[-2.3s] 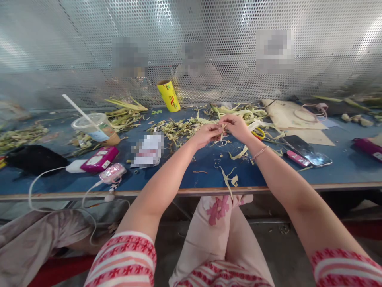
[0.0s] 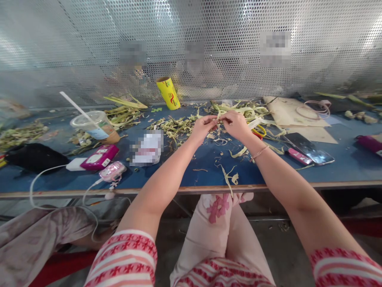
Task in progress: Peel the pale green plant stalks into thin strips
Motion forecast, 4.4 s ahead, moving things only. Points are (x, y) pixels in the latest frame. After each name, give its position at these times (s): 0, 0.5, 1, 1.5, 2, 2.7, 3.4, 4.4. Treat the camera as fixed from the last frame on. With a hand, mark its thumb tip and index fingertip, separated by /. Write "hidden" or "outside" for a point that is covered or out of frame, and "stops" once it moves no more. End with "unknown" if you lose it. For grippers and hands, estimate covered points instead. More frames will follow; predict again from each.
right hand: (224, 121)/(218, 122) (220, 120)/(218, 121) (218, 120)/(220, 120) (219, 121)/(222, 123) (219, 119)/(222, 121) (221, 119)/(222, 120) (221, 118)/(218, 114) (221, 119)/(219, 117)

